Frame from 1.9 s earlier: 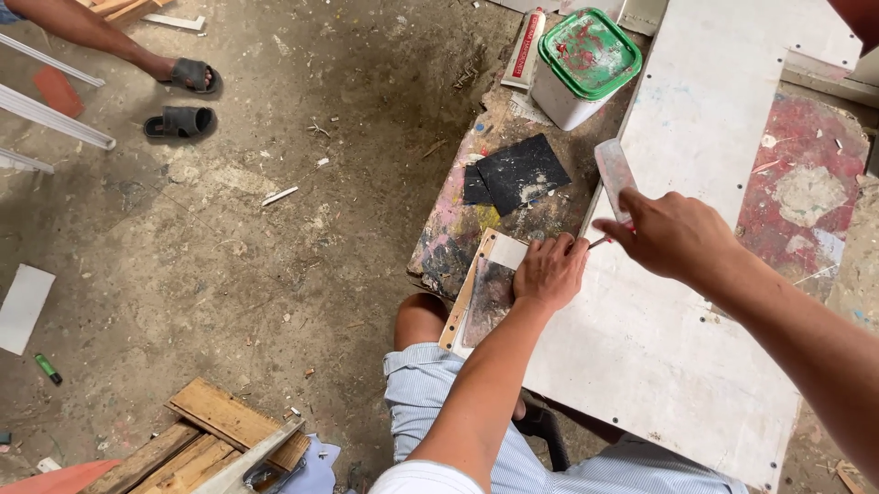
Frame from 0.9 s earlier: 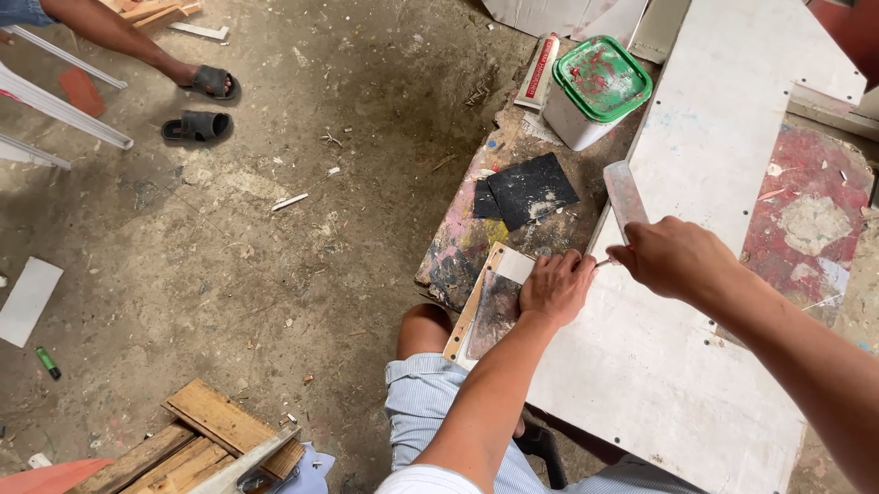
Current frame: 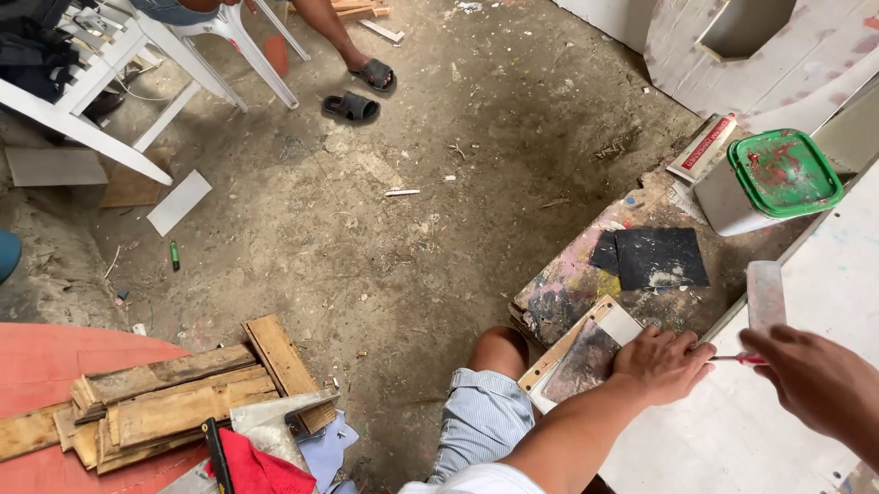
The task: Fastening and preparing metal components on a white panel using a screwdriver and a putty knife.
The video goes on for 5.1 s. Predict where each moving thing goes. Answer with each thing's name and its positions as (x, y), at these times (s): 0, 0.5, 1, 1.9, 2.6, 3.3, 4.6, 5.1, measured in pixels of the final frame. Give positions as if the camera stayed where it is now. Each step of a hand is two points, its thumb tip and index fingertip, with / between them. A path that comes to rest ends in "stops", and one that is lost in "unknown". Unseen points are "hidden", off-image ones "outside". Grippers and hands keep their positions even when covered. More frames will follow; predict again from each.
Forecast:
red-handled screwdriver: (744, 360) (752, 355) (762, 358) (762, 355) (763, 359) (787, 372) outside outside
left hand: (710, 371)/(707, 350) (706, 364)/(701, 351) (701, 363)/(707, 353) (706, 364)/(713, 351) (704, 363)/(715, 355) (709, 363)/(716, 356) (697, 349)/(696, 350) (695, 351)/(703, 348)
right hand: (757, 366)/(746, 348) (755, 365)/(749, 343) (765, 338)/(795, 358) (778, 349)/(783, 343) (772, 366)/(749, 336) (785, 377)/(775, 353) outside outside

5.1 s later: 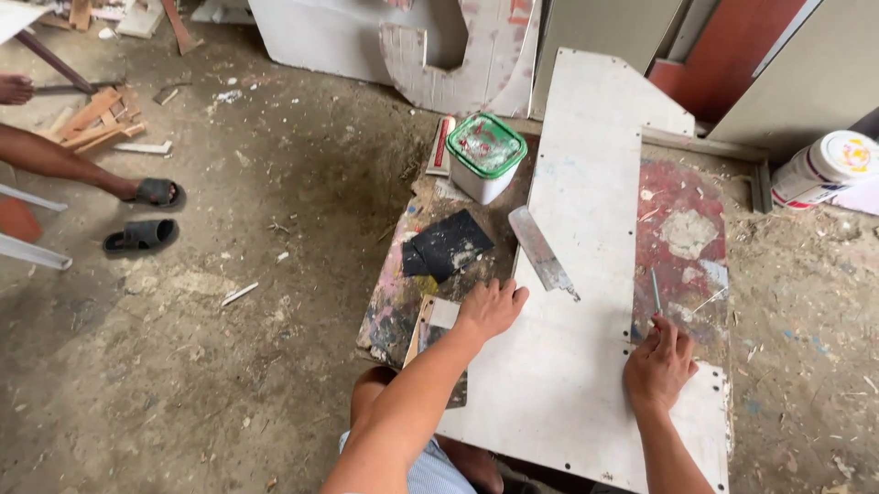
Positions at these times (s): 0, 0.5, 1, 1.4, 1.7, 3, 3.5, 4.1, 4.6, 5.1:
wide rectangular metal scraper: (442, 360) (442, 360) (442, 360) (442, 360) (441, 369) (556, 367) (571, 302) (562, 300) (553, 288) (547, 265)
left hand: (508, 300)/(512, 295) (484, 274)/(473, 266) (454, 284)/(477, 262) (449, 378)/(460, 326) (447, 372)/(450, 335) (494, 278)/(500, 276) (490, 295)/(483, 297) (509, 314)/(493, 315) stops
right hand: (658, 336)/(652, 320) (652, 332)/(651, 325) (654, 339)/(644, 319) (643, 335)/(647, 321) (649, 341)/(647, 322) (547, 374)/(547, 388) (545, 312)/(551, 317) (536, 306)/(542, 315) (535, 299)/(539, 307) (532, 285)/(538, 293)

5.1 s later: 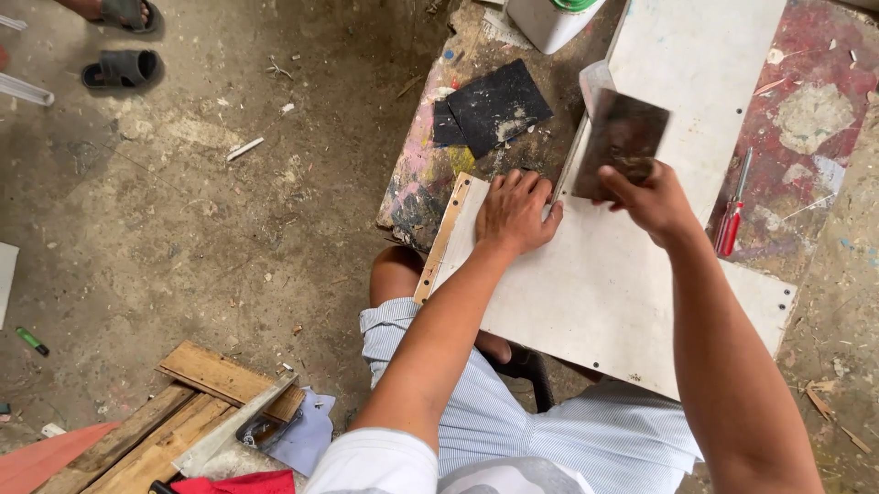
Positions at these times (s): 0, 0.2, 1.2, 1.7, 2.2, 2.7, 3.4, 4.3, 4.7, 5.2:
wide rectangular metal scraper: (622, 145) (646, 192) (627, 162) (633, 169) (633, 182) (634, 186) (622, 224) (573, 238) (582, 236) (567, 224)
left hand: (558, 205)/(543, 202) (557, 207)/(561, 195) (558, 206)/(548, 202) (545, 197)/(539, 191) (541, 196)/(538, 190) (545, 195)/(539, 191) (541, 194)/(536, 195) (498, 189)/(489, 188) stops
right hand: (598, 171)/(603, 181) (642, 194)/(653, 232) (580, 190)/(576, 156) (578, 186)/(577, 167) (576, 191)/(582, 171) (581, 195)/(589, 175) (594, 198)/(625, 167) (568, 212)/(579, 204) (571, 210)/(582, 202) (579, 198)/(571, 200)

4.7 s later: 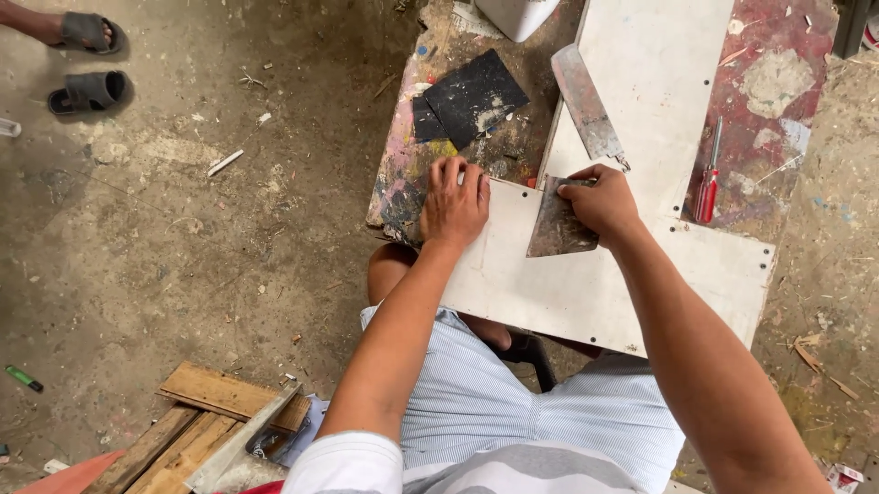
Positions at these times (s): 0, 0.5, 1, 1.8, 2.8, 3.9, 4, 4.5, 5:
wide rectangular metal scraper: (569, 217) (553, 206) (691, 172) (643, 211) (610, 156) (578, 118) (573, 117) (597, 156) (568, 145)
left hand: (483, 177)/(474, 178) (483, 175)/(474, 177) (481, 177)/(471, 178) (551, 178)/(534, 177) (507, 170)/(510, 161) (503, 176)/(511, 167) (503, 177)/(511, 169) (531, 188)/(527, 169) (531, 189)/(530, 177)
right hand: (556, 192)/(566, 184) (562, 181)/(555, 183) (694, 176)/(691, 183) (665, 203)/(651, 211) (583, 172)/(583, 189) (567, 144)/(579, 138) (569, 148)/(568, 143) (614, 185)/(616, 150) (551, 165)/(548, 109)

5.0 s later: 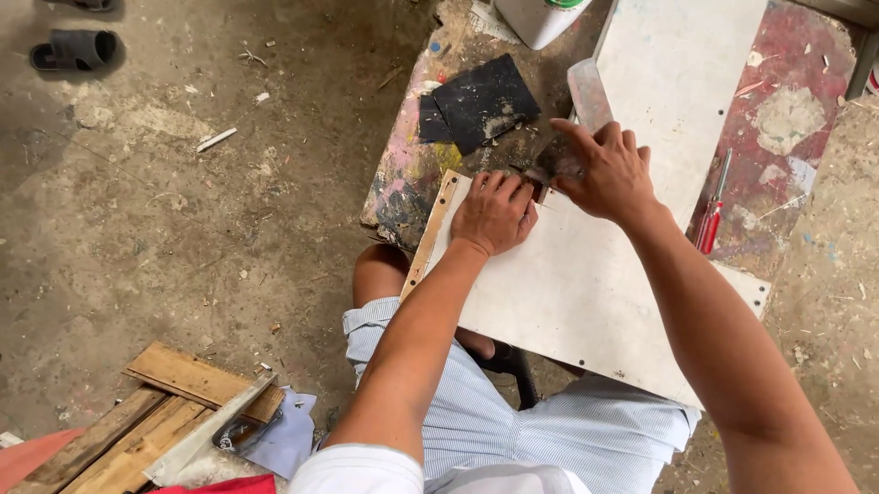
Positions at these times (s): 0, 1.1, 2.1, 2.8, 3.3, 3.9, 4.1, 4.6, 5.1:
wide rectangular metal scraper: (574, 162) (613, 165) (603, 210) (608, 237) (599, 232) (586, 236) (572, 238) (588, 234) (592, 233)
left hand: (532, 203)/(532, 191) (526, 196)/(518, 194) (521, 190)/(521, 178) (517, 195)/(515, 188) (505, 190)/(500, 192) (484, 186)/(490, 178) (483, 188)/(489, 179) (488, 187)/(493, 182) (491, 188)/(495, 183)
right hand: (555, 180)/(558, 124) (556, 183)/(553, 169) (556, 187)/(578, 182) (573, 216)/(620, 157) (577, 199)/(587, 201) (564, 207)/(572, 207) (571, 210)/(576, 215) (561, 209)/(572, 212) (581, 204)/(589, 206)

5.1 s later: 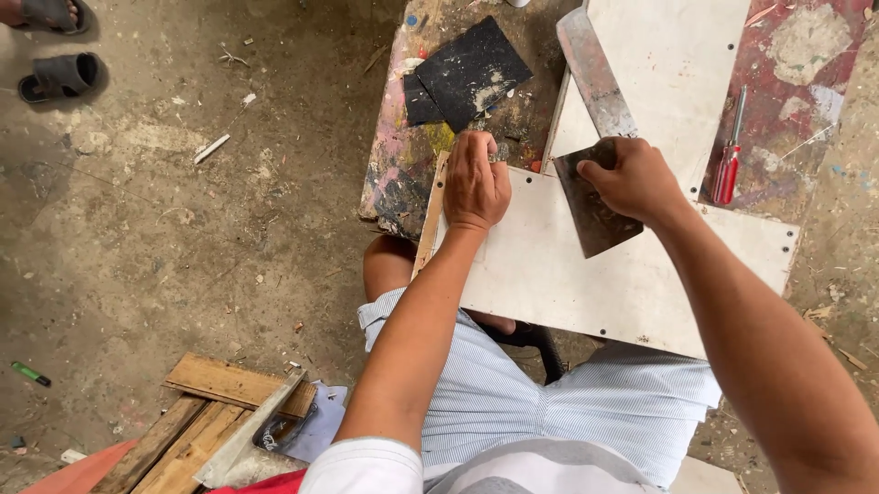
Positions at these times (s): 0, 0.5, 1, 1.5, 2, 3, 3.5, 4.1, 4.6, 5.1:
wide rectangular metal scraper: (600, 196) (577, 205) (581, 201) (663, 179) (623, 141) (615, 140) (609, 142) (615, 143) (585, 115) (628, 186)
left hand: (489, 162)/(493, 157) (489, 161)/(493, 158) (489, 159)/(500, 155) (535, 182)/(552, 151) (522, 171)/(512, 172) (522, 172)/(512, 172) (522, 170)/(512, 171) (522, 171)/(513, 171) (524, 172)/(516, 168) (541, 184)/(553, 147)
right hand: (586, 168)/(595, 168) (579, 177)/(582, 183) (583, 172)/(576, 182) (688, 175)/(656, 166) (576, 162)/(578, 170) (575, 158)/(572, 172) (571, 158)/(571, 169) (581, 160)/(581, 168) (568, 147)/(571, 158) (624, 195)/(643, 202)

